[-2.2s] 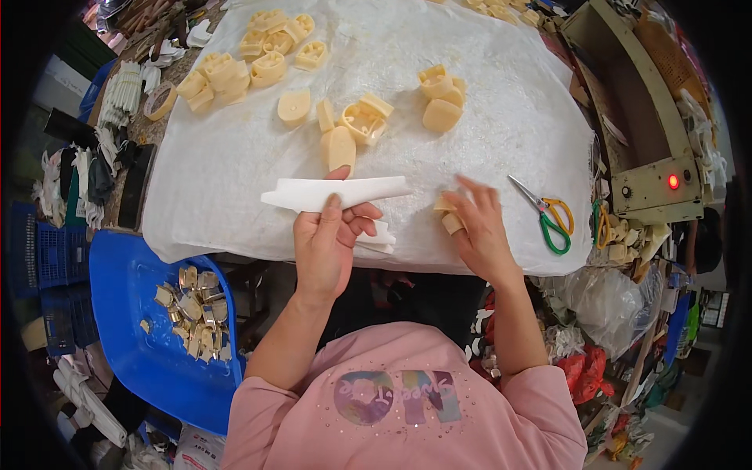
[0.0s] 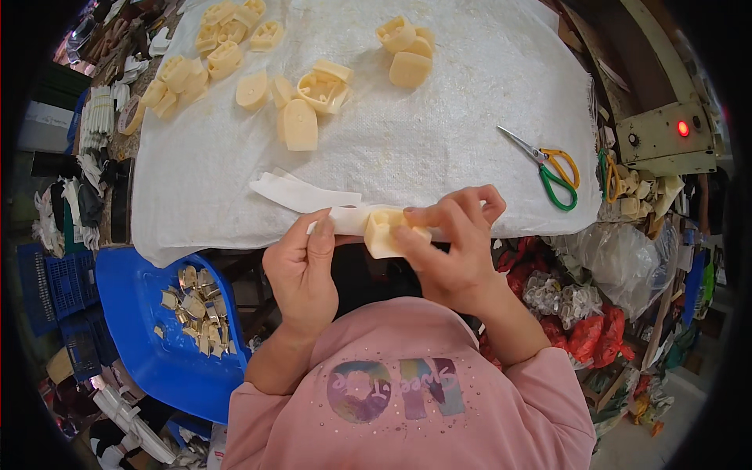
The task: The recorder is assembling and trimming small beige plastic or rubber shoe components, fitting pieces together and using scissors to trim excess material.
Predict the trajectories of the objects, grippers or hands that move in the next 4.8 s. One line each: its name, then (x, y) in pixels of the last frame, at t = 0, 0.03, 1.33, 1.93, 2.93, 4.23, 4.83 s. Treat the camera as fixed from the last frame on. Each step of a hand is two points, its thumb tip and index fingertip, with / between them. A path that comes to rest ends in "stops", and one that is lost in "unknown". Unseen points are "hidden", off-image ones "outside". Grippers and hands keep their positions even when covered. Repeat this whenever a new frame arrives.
white strip with shiny gold face: (362, 219) (362, 220) (385, 234) (385, 239) (388, 238) (392, 246) (397, 237)
beige plastic shoe heel: (390, 231) (387, 233) (401, 233) (395, 248) (398, 247) (404, 259) (404, 245)
left hand: (327, 221)/(343, 203) (328, 222)/(344, 206) (372, 238)/(392, 219) (392, 245)/(409, 241) (376, 242)/(372, 238) (392, 250)/(389, 245) (408, 261)/(399, 251)
right hand: (419, 245)/(399, 224) (418, 246)/(394, 230) (419, 246)/(400, 231) (412, 263)/(404, 255) (420, 259)/(406, 241) (427, 262)/(405, 248) (420, 256)/(405, 248)

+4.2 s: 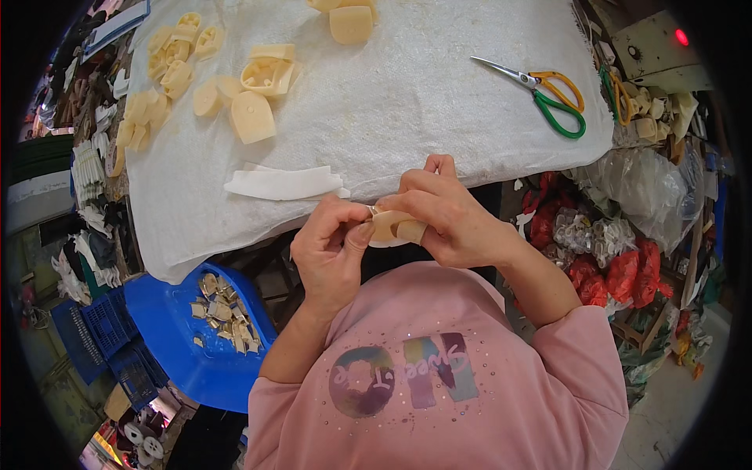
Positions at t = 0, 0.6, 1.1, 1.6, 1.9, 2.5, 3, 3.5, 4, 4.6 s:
white strip with shiny gold face: (372, 215) (373, 205) (331, 169) (399, 198) (411, 198) (419, 200) (394, 188) (419, 189) (422, 193) (415, 207)
beige plastic shoe heel: (389, 227) (383, 212) (335, 198) (391, 220) (398, 213) (394, 202) (392, 207) (409, 220) (400, 203) (418, 225)
left hand: (371, 221)/(369, 215) (390, 228)/(376, 221) (334, 221)/(331, 224) (384, 245)/(381, 246) (399, 239)/(396, 246) (392, 228)/(393, 228) (397, 228)/(392, 230) (404, 240)/(398, 240) (407, 227)/(399, 226) (408, 235)/(409, 240)
right hand: (418, 224)/(386, 215) (407, 220)/(383, 215) (419, 229)/(427, 179) (441, 189)/(422, 190) (444, 200)/(425, 197) (426, 195)/(407, 189) (423, 217)/(404, 193) (433, 165)/(426, 179) (439, 186)/(421, 189) (423, 222)/(398, 179)

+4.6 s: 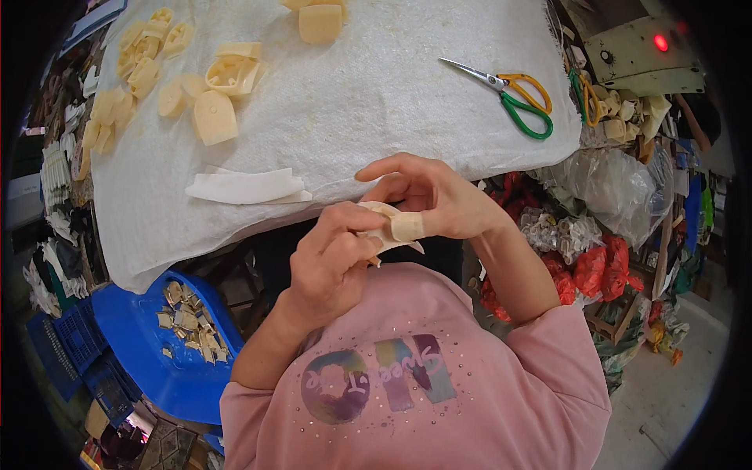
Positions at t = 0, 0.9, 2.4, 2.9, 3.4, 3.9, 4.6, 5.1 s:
white strip with shiny gold face: (378, 209) (365, 185) (340, 195) (335, 189) (336, 188) (337, 186) (339, 185) (336, 200)
beige plastic shoe heel: (382, 227) (369, 208) (346, 225) (343, 221) (368, 237) (343, 214) (349, 216) (357, 214)
left hand: (372, 238)/(373, 242) (360, 199)/(346, 197) (319, 199)/(346, 165) (306, 208)/(331, 158) (310, 223)/(332, 151) (317, 201)/(323, 156) (317, 191)/(332, 174) (363, 236)/(335, 170)
right hand: (387, 224)/(361, 180) (384, 194)/(380, 180) (358, 257)/(360, 164) (357, 253)/(357, 158) (349, 196)/(336, 206) (358, 207)/(341, 165) (364, 202)/(344, 172) (368, 182)/(351, 178)

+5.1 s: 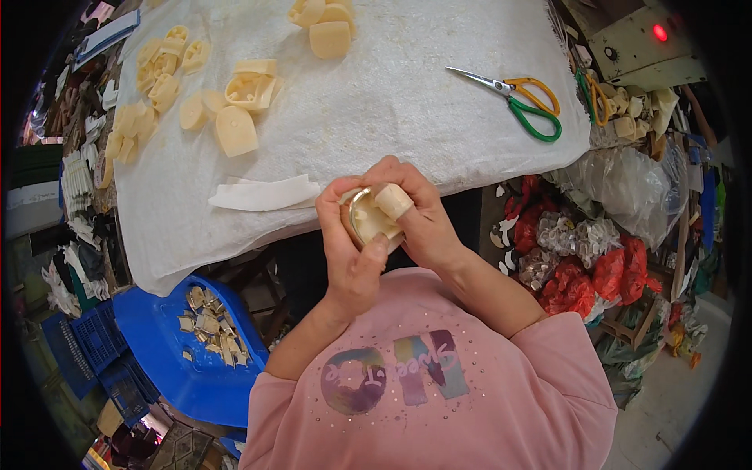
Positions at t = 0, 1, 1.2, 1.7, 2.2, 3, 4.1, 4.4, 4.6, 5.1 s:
white strip with shiny gold face: (351, 207) (332, 190) (368, 185) (373, 194) (381, 176) (384, 166) (409, 229) (416, 230) (414, 224) (411, 231)
beige plastic shoe heel: (371, 220) (353, 201) (368, 196) (382, 218) (382, 209) (373, 195) (391, 218) (395, 225) (392, 219) (389, 222)
left hand: (377, 240)/(350, 180) (304, 195)/(331, 151) (397, 237)/(329, 160) (377, 241)/(367, 188) (399, 221)/(362, 195) (381, 208)/(359, 167) (364, 230)/(361, 229) (374, 234)/(376, 238) (369, 228)/(371, 234) (366, 235)/(368, 238)
right hand: (380, 189)/(365, 186) (386, 189)/(389, 153) (366, 219)/(366, 179) (389, 186)/(382, 191) (402, 174)/(374, 173) (381, 194)/(377, 155) (393, 186)/(366, 194) (392, 188)/(366, 202) (393, 187)/(364, 199) (425, 234)/(402, 203)

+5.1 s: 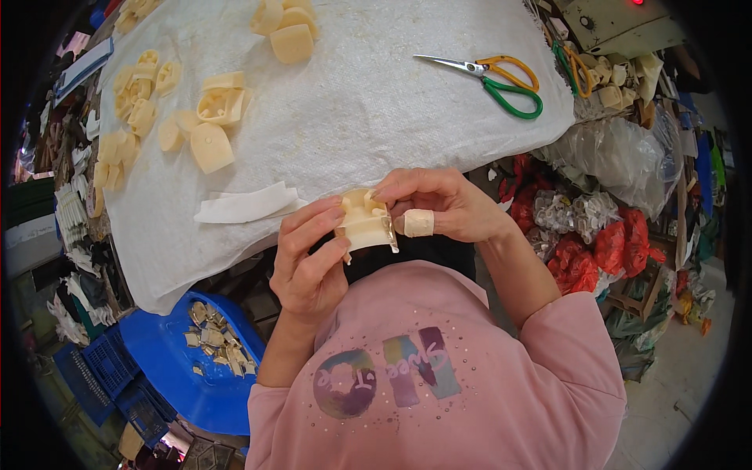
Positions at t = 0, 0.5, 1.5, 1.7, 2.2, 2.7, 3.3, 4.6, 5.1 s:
white strip with shiny gold face: (389, 227) (396, 241) (405, 237) (404, 237) (401, 239) (394, 232) (387, 230) hidden hidden
beige plastic shoe heel: (365, 220) (373, 229) (381, 229) (379, 229) (377, 231) (371, 221) (368, 219) hidden hidden
left hand: (346, 235)/(344, 238) (351, 244)/(352, 247) (354, 242)/(362, 242) (356, 244)/(364, 244) (354, 244)/(361, 243) (350, 238)/(354, 237) (349, 232)/(347, 234) (203, 308)/(194, 303) (241, 251)/(238, 243)
right hand: (403, 228)/(376, 199) (405, 241)/(387, 219) (415, 237)/(394, 223) (409, 239)/(393, 226) (407, 243)/(395, 228) (398, 238)/(390, 226) (384, 227)/(364, 191) (267, 217)/(255, 200) (279, 192)/(261, 197)

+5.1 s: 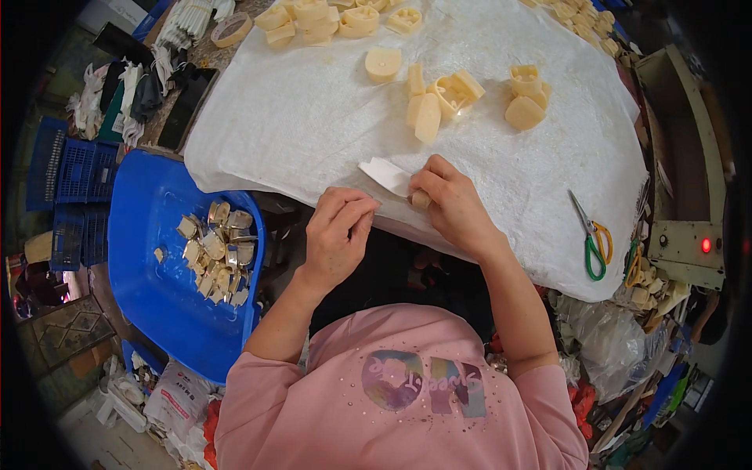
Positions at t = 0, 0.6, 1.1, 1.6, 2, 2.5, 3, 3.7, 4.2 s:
white strip with shiny gold face: (394, 180) (392, 180) (395, 181) (559, 166) (440, 180) (438, 173) (442, 190) (463, 216) (456, 223)
beige plastic shoe heel: (524, 113) (524, 113) (524, 113) (524, 113) (524, 113) (517, 126) (530, 203) (498, 258) (495, 254)
left hand: (362, 210)/(372, 204) (382, 211)/(393, 200) (391, 206)/(401, 200) (394, 208)/(402, 197) (441, 195)/(449, 201) (427, 174)/(452, 175) (428, 188)/(453, 174) (460, 219)/(492, 202) (462, 227)/(487, 209)
right hand: (430, 197)/(416, 188) (420, 204)/(421, 197) (426, 195)/(419, 186) (555, 185)/(561, 176) (476, 211)/(490, 187) (526, 143)/(525, 124) (533, 222)/(538, 190) (494, 252)/(524, 249) (491, 251)/(518, 244)

